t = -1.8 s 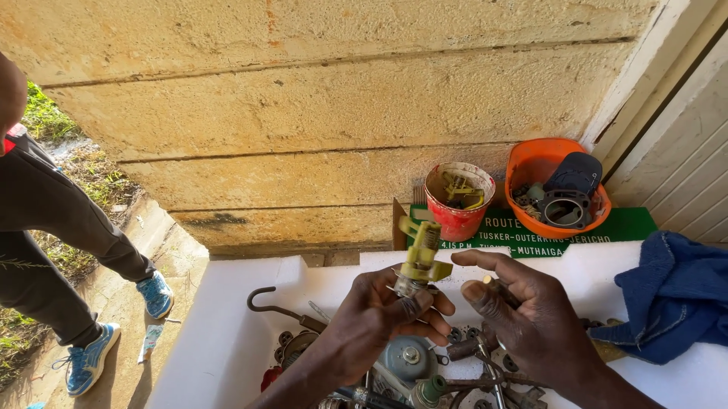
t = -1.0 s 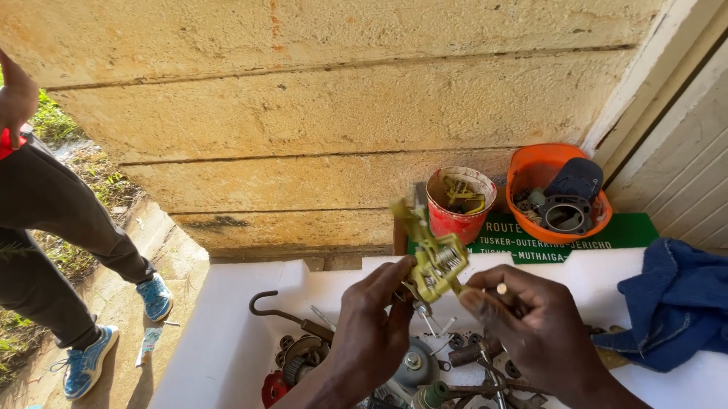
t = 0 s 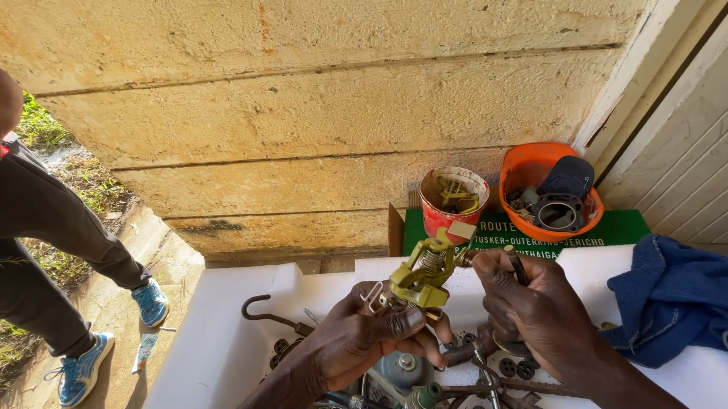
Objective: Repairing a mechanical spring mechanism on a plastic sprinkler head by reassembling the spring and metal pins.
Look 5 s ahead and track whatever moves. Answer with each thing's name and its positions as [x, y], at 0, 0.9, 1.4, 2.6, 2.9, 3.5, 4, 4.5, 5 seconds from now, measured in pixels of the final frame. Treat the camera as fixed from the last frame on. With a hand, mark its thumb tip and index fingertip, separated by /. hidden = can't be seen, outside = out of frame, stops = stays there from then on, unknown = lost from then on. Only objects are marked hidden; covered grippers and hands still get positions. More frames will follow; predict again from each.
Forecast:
yellow-green plastic sprinkler head: [424, 275] [456, 316] [438, 307] [435, 292] [452, 301] [424, 256] [431, 258] [450, 263] [457, 271]
metal engine valve: [515, 273] [512, 288] [499, 301] [497, 280] [496, 276] [476, 309] [497, 294] [501, 279] [495, 313]
left hand: [422, 315]/[438, 313] [447, 342]/[485, 325] [442, 349]/[461, 341] [418, 352]/[430, 339] [423, 329]/[454, 301] [402, 292]/[396, 262] [419, 293]/[414, 255] [426, 302]/[426, 266] [428, 293]/[413, 257]
right hand: [479, 264]/[480, 278] [483, 272]/[478, 302] [482, 279]/[475, 292] [467, 272]/[464, 300] [469, 259]/[473, 312] [429, 301]/[433, 325] [455, 292]/[450, 302] [467, 277]/[457, 273] [456, 280]/[464, 317]

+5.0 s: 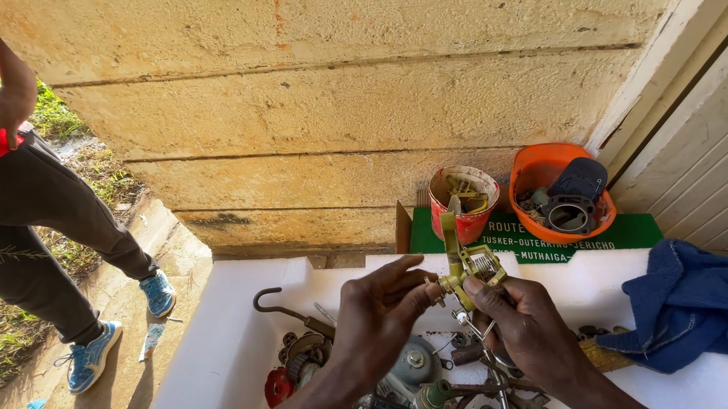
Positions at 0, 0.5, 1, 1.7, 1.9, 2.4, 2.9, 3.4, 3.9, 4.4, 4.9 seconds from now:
yellow-green plastic sprinkler head: [470, 270] [469, 270] [470, 269] [473, 266] [470, 271] [474, 267] [469, 271] [469, 273] [462, 275] [452, 290] [469, 272]
metal engine valve: [508, 313] [501, 348] [505, 340] [504, 339] [504, 340] [507, 341] [505, 343] [506, 343] [506, 345] [508, 343] [510, 340]
left hand: [441, 291]/[425, 255] [443, 296]/[438, 302] [436, 282]/[447, 315] [416, 262]/[439, 316] [425, 281]/[442, 313] [420, 273]/[437, 277] [446, 306]/[431, 283] [418, 276]/[430, 293] [421, 280]/[423, 266] [408, 263]/[419, 233] [453, 305]/[466, 285]
right hand: [468, 279]/[475, 316] [470, 282]/[476, 310] [472, 281]/[495, 318] [477, 279]/[492, 312] [471, 287]/[501, 325] [477, 278]/[485, 300] [472, 287]/[488, 317] [475, 282]/[493, 310] [468, 284]/[486, 314] [454, 311]/[441, 315] [474, 280]/[455, 269]

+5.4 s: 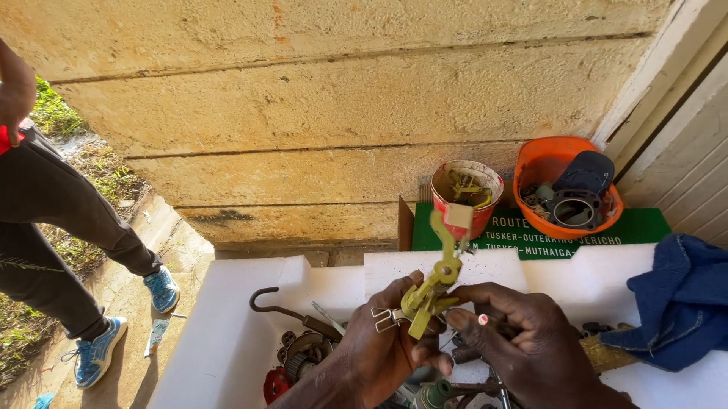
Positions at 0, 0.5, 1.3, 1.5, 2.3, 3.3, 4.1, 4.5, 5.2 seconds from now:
yellow-green plastic sprinkler head: [430, 293] [446, 306] [454, 298] [433, 267] [427, 268] [414, 246] [449, 268] [450, 261] [466, 257]
metal engine valve: [488, 326] [514, 288] [516, 286] [505, 297] [496, 323] [506, 293] [466, 325] [470, 314] [485, 305]
left hand: [421, 277]/[449, 293] [441, 298]/[460, 320] [425, 280]/[438, 310] [405, 258]/[424, 292] [407, 265]/[429, 293] [391, 256]/[404, 280] [447, 294]/[446, 275] [445, 296]/[440, 286] [444, 289]/[427, 258]
right hand: [453, 318]/[439, 303] [486, 278]/[480, 289] [483, 275]/[472, 302] [468, 295]/[455, 297] [466, 316]/[460, 293] [474, 276]/[455, 299] [437, 327]/[463, 306] [439, 308]/[427, 289] [453, 298]/[458, 283]

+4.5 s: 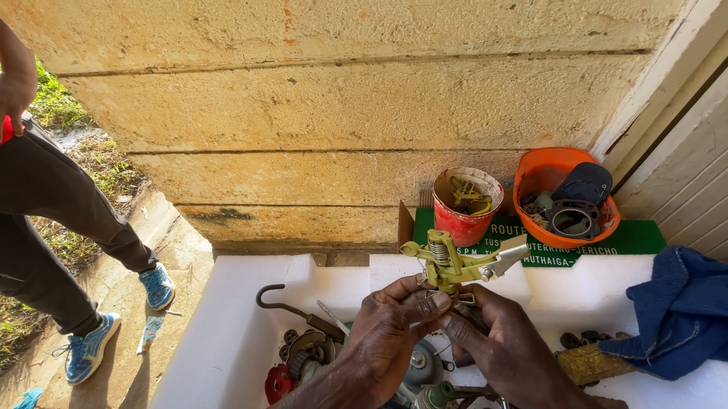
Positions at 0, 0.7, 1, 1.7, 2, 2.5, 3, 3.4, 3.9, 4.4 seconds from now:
yellow-green plastic sprinkler head: [453, 265] [467, 261] [462, 266] [457, 270] [453, 270] [455, 269] [452, 273] [450, 273] [448, 275] [439, 279]
metal engine valve: [471, 317] [485, 309] [480, 312] [480, 311] [477, 313] [477, 315] [476, 318] [475, 323] [478, 324] [482, 339]
left hand: [447, 298]/[442, 288] [448, 291]/[432, 260] [448, 287]/[449, 285] [452, 296]/[452, 332] [447, 303]/[442, 316] [449, 300]/[449, 299] [451, 300]/[452, 320] [451, 304]/[447, 310] [450, 289]/[463, 322] [425, 273]/[403, 221]
right hand: [441, 310]/[428, 291] [454, 301]/[459, 287] [460, 305]/[471, 295] [468, 308]/[471, 288] [463, 311]/[477, 310] [463, 313]/[469, 300] [463, 315]/[471, 304] [456, 318]/[463, 306] [451, 323]/[452, 316] [436, 330]/[440, 341]

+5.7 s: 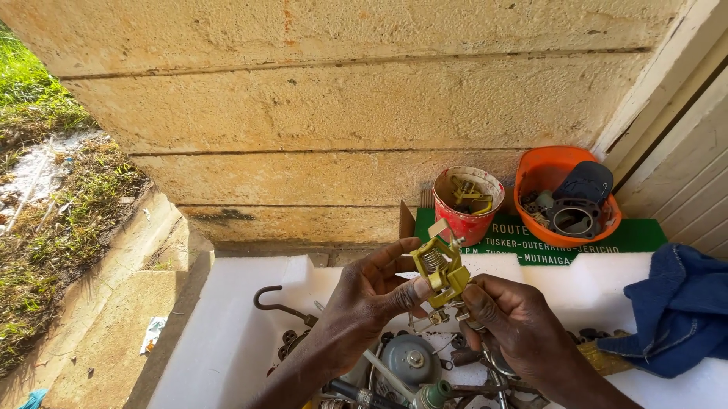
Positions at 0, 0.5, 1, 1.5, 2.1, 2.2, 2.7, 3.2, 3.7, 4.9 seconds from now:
yellow-green plastic sprinkler head: [441, 274] [440, 276] [440, 274] [446, 272] [448, 276] [451, 273] [457, 258] [450, 263] [448, 261] [425, 269]
metal engine valve: [491, 347] [499, 364] [485, 318] [488, 310] [489, 318] [487, 315] [501, 379] [507, 366] [505, 367] [473, 322]
left hand: [431, 285]/[427, 239] [439, 280]/[414, 231] [442, 283]/[415, 217] [431, 298]/[413, 221] [426, 276]/[378, 206] [398, 245]/[364, 205] [398, 253]/[410, 240] [404, 250]/[416, 250] [390, 237]/[406, 253] [448, 298]/[450, 307]
right hand: [464, 292]/[451, 317] [467, 301]/[444, 306] [450, 318]/[432, 289] [453, 311]/[436, 289] [449, 316]/[436, 278] [452, 315]/[437, 278] [481, 301]/[443, 297] [469, 295]/[439, 297] [462, 296]/[438, 299] [436, 325]/[435, 329]

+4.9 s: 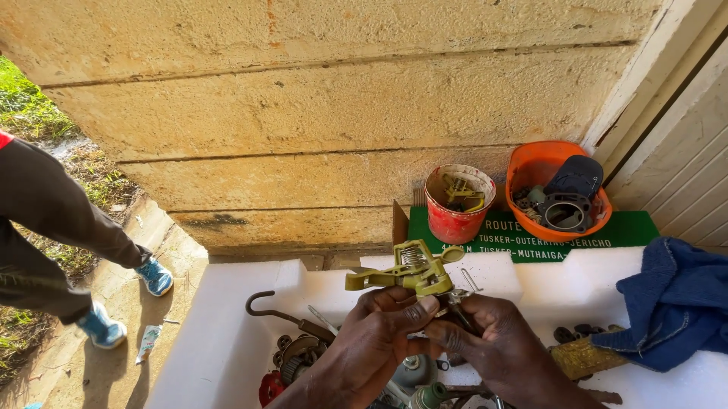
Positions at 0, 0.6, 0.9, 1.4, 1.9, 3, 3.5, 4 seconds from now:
yellow-green plastic sprinkler head: [416, 270] [409, 271] [419, 280] [420, 284] [419, 272] [420, 282] [398, 261] [399, 258]
metal engine valve: [466, 322] [504, 298] [499, 298] [498, 299] [500, 300] [492, 313] stops
left hand: [439, 300]/[442, 308] [436, 298]/[431, 301] [453, 317]/[447, 310] [445, 326]/[442, 322] [448, 312]/[443, 313] [446, 317]/[445, 287] [419, 297]/[411, 294] [413, 289]/[395, 299]
right hand: [430, 326]/[429, 330] [473, 264]/[465, 284] [466, 273]/[457, 279] [466, 273]/[460, 280] [469, 266]/[461, 291] [460, 281]/[464, 292] [460, 293]/[458, 296] [462, 292]/[463, 286]

